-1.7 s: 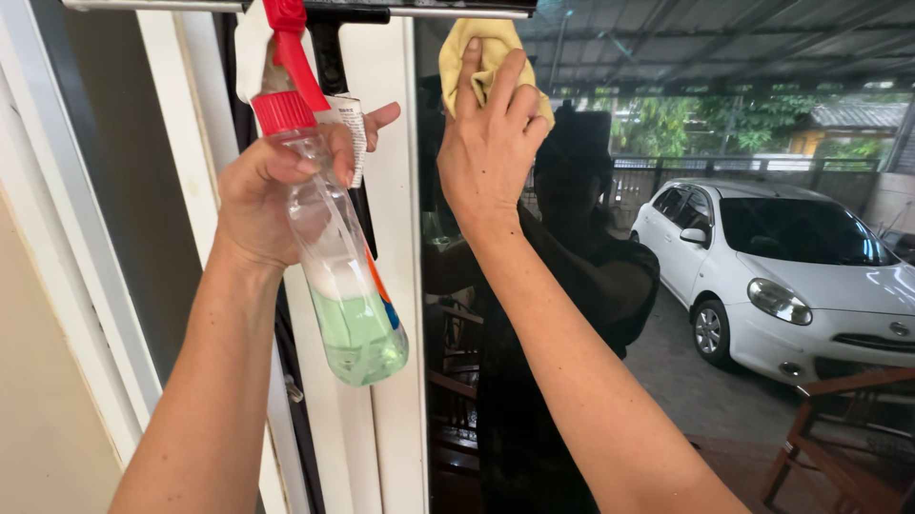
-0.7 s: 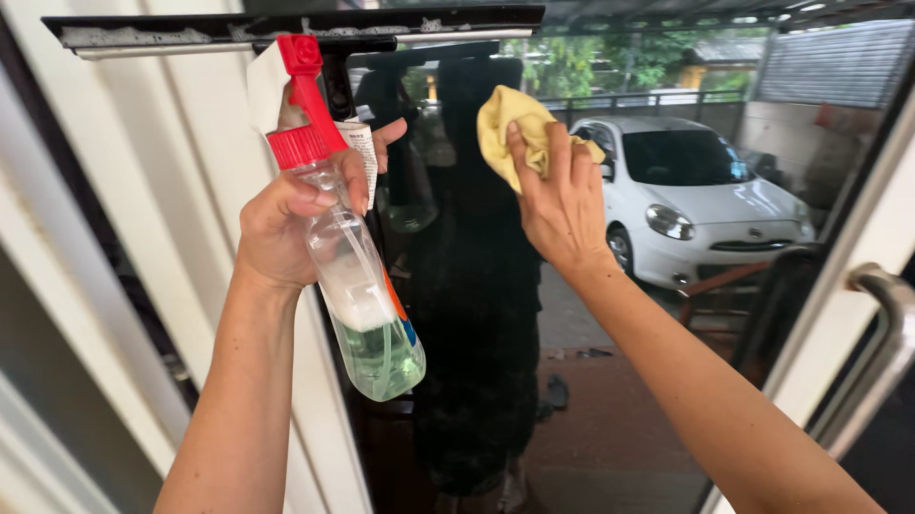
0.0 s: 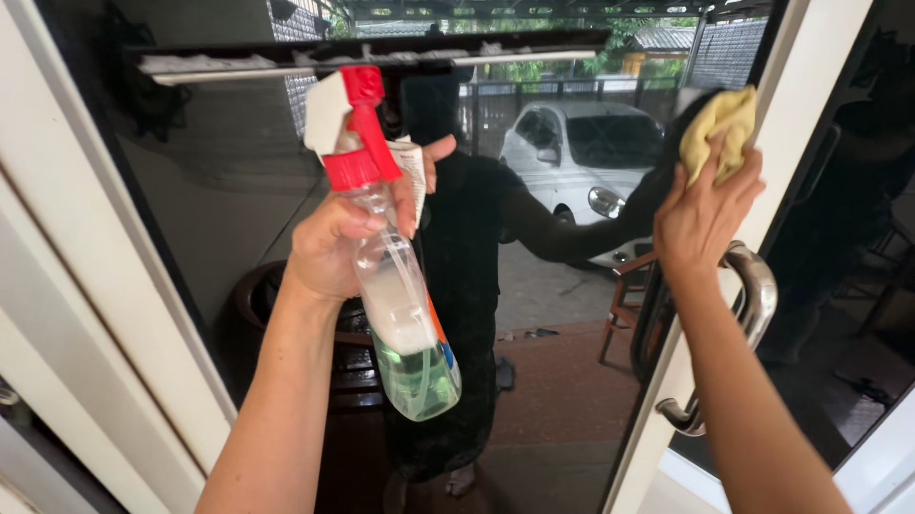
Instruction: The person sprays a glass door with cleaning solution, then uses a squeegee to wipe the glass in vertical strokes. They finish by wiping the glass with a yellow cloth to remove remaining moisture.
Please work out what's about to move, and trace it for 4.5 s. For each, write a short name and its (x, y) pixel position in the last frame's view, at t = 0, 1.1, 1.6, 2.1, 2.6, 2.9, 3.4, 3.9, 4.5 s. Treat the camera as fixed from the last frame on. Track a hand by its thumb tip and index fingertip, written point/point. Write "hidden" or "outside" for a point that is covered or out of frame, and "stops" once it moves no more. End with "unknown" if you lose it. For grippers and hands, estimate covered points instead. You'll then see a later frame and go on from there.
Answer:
yellow cloth: (718, 131) (451, 136) (300, 159) (332, 251) (456, 244) (557, 233) (694, 237) (670, 289) (507, 294)
spray bottle with red nozzle: (389, 260) (188, 330) (156, 351) (225, 352) (236, 377) (295, 366) (393, 377) (336, 451) (258, 505)
black and silver squeegee: (379, 60) (117, 150) (40, 200) (180, 236) (190, 284) (252, 281) (365, 289) (294, 369) (197, 426)
left hand: (373, 222)/(411, 208) (154, 302)/(200, 262) (148, 316)/(155, 290) (247, 313)/(211, 296) (261, 338)/(204, 312) (319, 337)/(261, 308) (414, 355)/(368, 316) (359, 426)/(318, 398) (283, 486)/(249, 460)
right hand: (682, 173)/(715, 138) (416, 169)/(445, 125) (306, 206)/(278, 152) (320, 294)/(312, 275) (458, 285)/(448, 247) (544, 274)/(554, 236) (662, 269)/(690, 238) (633, 303)/(669, 289) (471, 314)/(506, 293)

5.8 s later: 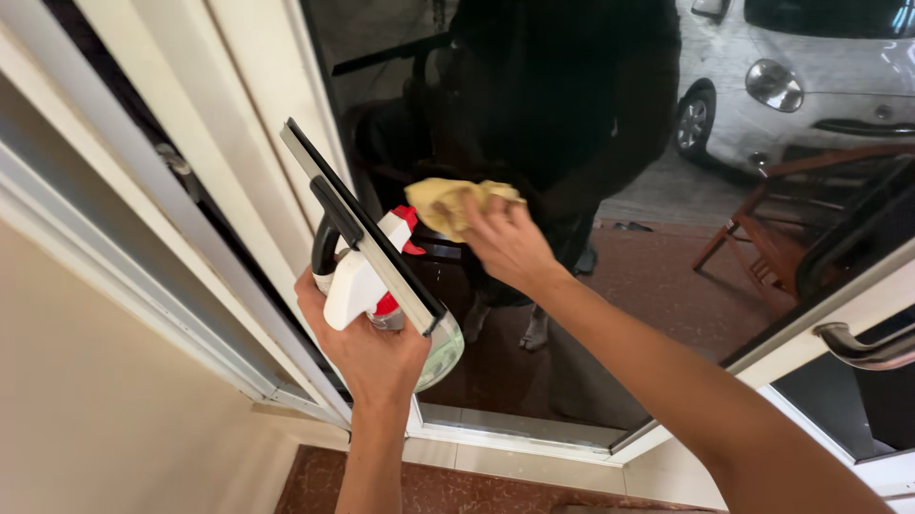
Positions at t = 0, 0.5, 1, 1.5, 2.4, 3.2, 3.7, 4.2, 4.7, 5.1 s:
yellow cloth: (457, 204) (608, 181) (852, 164) (844, 250) (559, 203) (420, 218) (507, 245) (634, 243) (775, 262) (783, 289)
spray bottle with red nozzle: (393, 300) (486, 298) (577, 303) (550, 332) (400, 366) (376, 379) (428, 369) (504, 370) (580, 384) (568, 394)
black and silver squeegee: (355, 221) (470, 224) (565, 234) (543, 272) (373, 307) (352, 326) (407, 311) (488, 312) (570, 321) (556, 336)
left hand: (415, 281)/(368, 252) (511, 286)/(468, 252) (599, 300)/(565, 263) (574, 328)/(549, 297) (427, 355)/(394, 336) (404, 373)/(365, 356) (449, 365)/(424, 344) (528, 368)/(503, 344) (604, 383)/(582, 358) (590, 394)/(569, 372)
right hand: (488, 235)/(462, 211) (607, 213)/(599, 181) (796, 206)/(850, 168) (778, 252)/(841, 252) (511, 222)/(552, 198) (412, 251)/(404, 222) (512, 269)/(493, 245) (621, 277)/(623, 243) (741, 286)/(778, 256) (732, 302)/(787, 291)

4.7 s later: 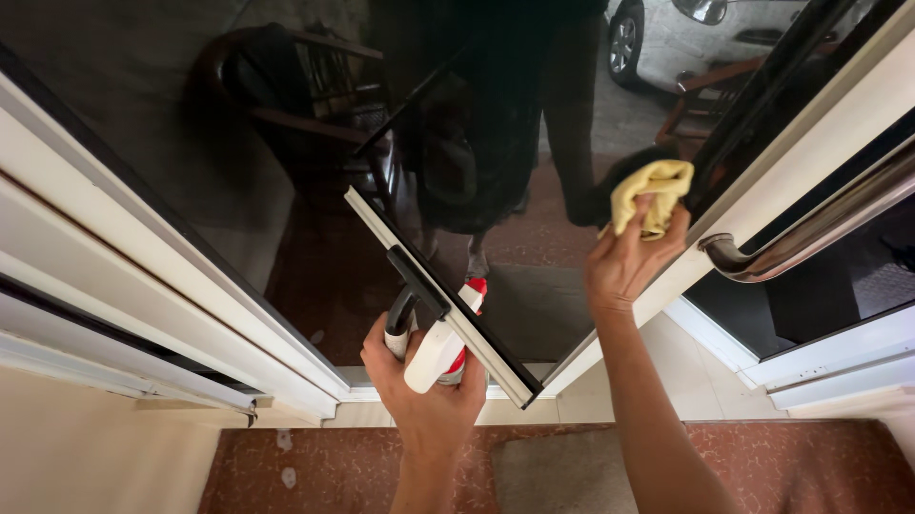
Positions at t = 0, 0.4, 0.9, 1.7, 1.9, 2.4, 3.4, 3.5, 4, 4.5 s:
yellow cloth: (650, 196) (664, 222) (576, 222) (353, 196) (310, 192) (328, 255) (462, 233) (476, 235) (561, 233) (623, 262)
spray bottle with red nozzle: (446, 350) (435, 362) (356, 379) (268, 404) (258, 411) (271, 408) (359, 391) (371, 392) (407, 397) (420, 403)
black and silver squeegee: (432, 286) (420, 304) (333, 322) (241, 350) (232, 358) (250, 355) (346, 333) (360, 336) (402, 338) (415, 346)
left hand: (473, 345)/(445, 323) (460, 358)/(434, 339) (383, 368)/(355, 353) (296, 388)/(259, 373) (287, 395)/(248, 382) (296, 388)/(263, 390) (385, 372)/(357, 367) (394, 375)/(368, 368) (431, 385)/(407, 376) (443, 392)/(418, 380)
right hand: (626, 224)/(650, 189) (623, 241)/(666, 224) (534, 235)/(569, 220) (335, 225)/(337, 190) (304, 226)/(292, 192) (339, 275)/(306, 252) (460, 262)/(447, 233) (474, 266)/(461, 236) (556, 264)/(539, 232) (607, 281)/(614, 253)

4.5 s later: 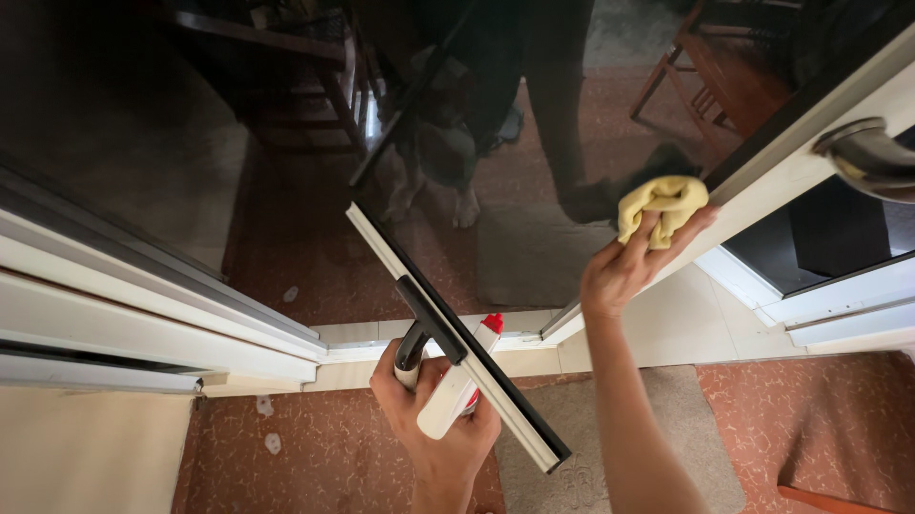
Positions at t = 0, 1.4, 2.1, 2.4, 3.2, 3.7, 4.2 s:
yellow cloth: (662, 208) (394, 182) (279, 224) (342, 241) (498, 233) (602, 213) (648, 219)
spray bottle with red nozzle: (457, 385) (294, 450) (283, 441) (313, 414) (437, 381) (475, 392) (456, 402)
black and silver squeegee: (443, 323) (245, 400) (241, 394) (278, 359) (417, 322) (463, 332) (443, 343)
left hand: (481, 371)/(452, 361) (321, 418)/(265, 406) (308, 411)/(247, 412) (341, 383)/(294, 380) (468, 363)/(427, 361) (507, 373)/(471, 365) (482, 379)/(446, 376)
right hand: (641, 231)/(654, 199) (358, 209)/(375, 175) (293, 245)/(248, 234) (360, 269)/(345, 250) (504, 258)/(499, 242) (591, 240)/(576, 219) (603, 237)/(635, 217)

